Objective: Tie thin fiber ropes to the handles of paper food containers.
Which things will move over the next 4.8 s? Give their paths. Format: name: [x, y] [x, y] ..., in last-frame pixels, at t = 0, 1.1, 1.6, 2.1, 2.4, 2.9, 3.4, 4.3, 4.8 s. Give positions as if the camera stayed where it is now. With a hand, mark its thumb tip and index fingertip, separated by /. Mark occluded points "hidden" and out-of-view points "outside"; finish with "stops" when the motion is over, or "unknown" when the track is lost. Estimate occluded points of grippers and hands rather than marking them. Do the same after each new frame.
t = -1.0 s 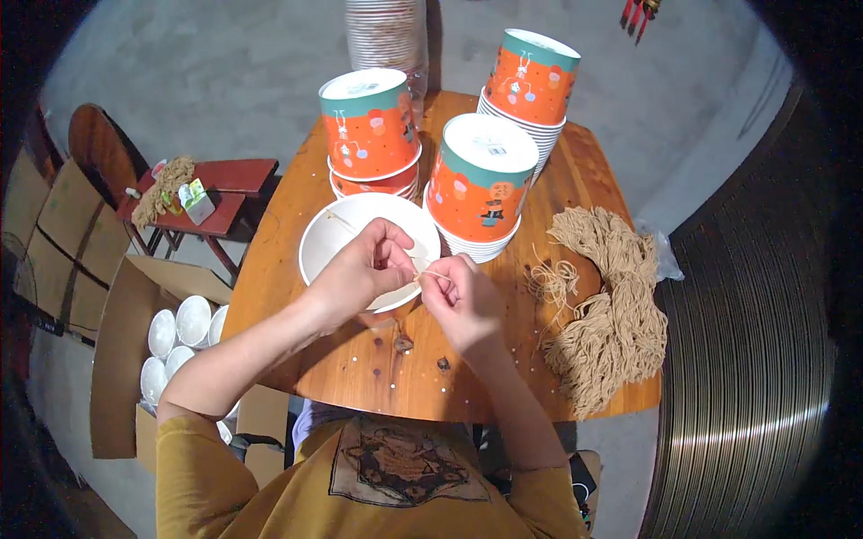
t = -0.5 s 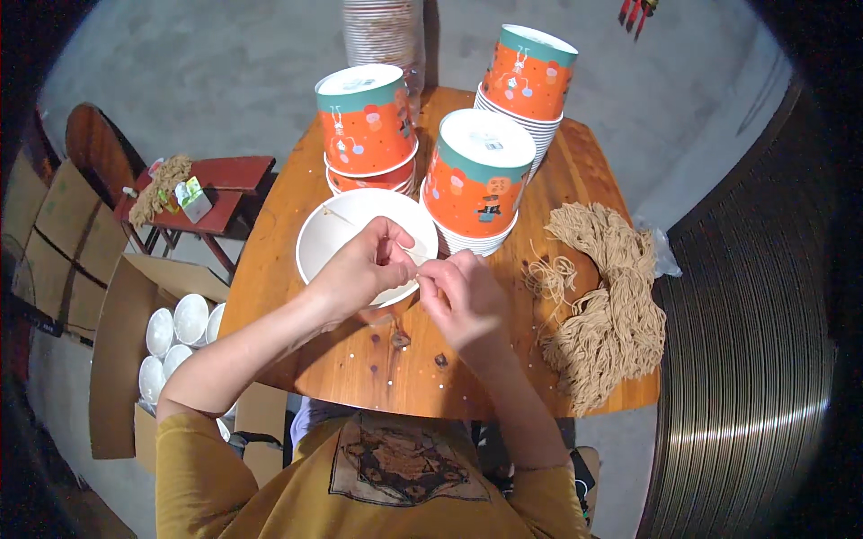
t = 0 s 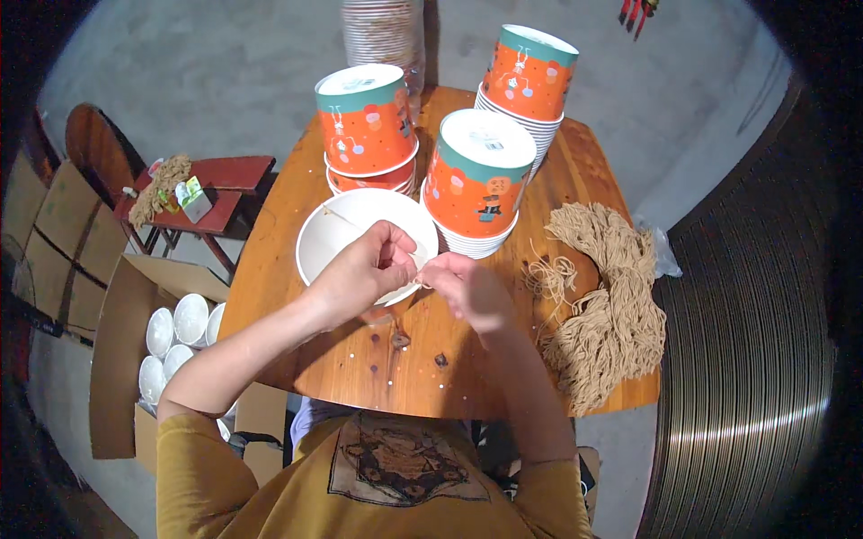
orange paper bucket with white interior: [356, 239] [356, 239] [356, 239] [356, 239] [356, 239] [369, 234] [369, 230] [357, 253] [365, 263]
thin beige fiber rope: [418, 274] [417, 282] [418, 283] [422, 284] [417, 283] [418, 282] [414, 264] [390, 236] [388, 245]
left hand: [411, 268]/[406, 252] [406, 283]/[407, 278] [400, 279]/[397, 279] [407, 281]/[402, 279] [406, 280]/[399, 281] [402, 280]/[398, 281] [397, 273]/[391, 268] [370, 299]/[360, 297] [361, 326]/[354, 311]
right hand: [423, 278]/[426, 281] [427, 285]/[435, 278] [430, 291]/[436, 284] [418, 294]/[429, 276] [425, 291]/[435, 283] [430, 297]/[439, 289] [437, 299]/[444, 291] [385, 266]/[387, 260] [395, 252]/[401, 249]

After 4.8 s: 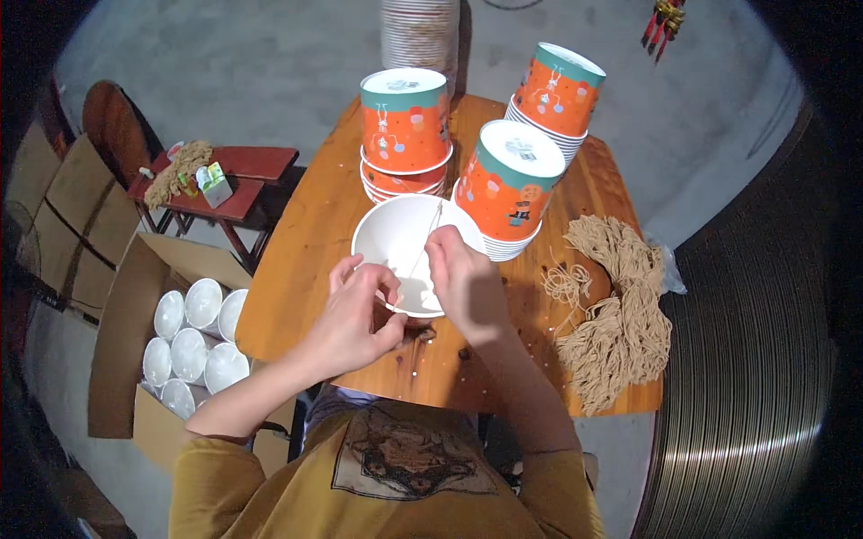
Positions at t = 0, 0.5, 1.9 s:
orange paper bucket with white interior: [411, 253] [410, 251] [410, 111]
thin beige fiber rope: [427, 240] [442, 220] hidden
left hand: [396, 315]/[391, 300] [372, 307]/[382, 298] [409, 263]/[413, 249]
right hand: [433, 247]/[439, 245] [448, 243]/[459, 235] [510, 172]/[523, 160]

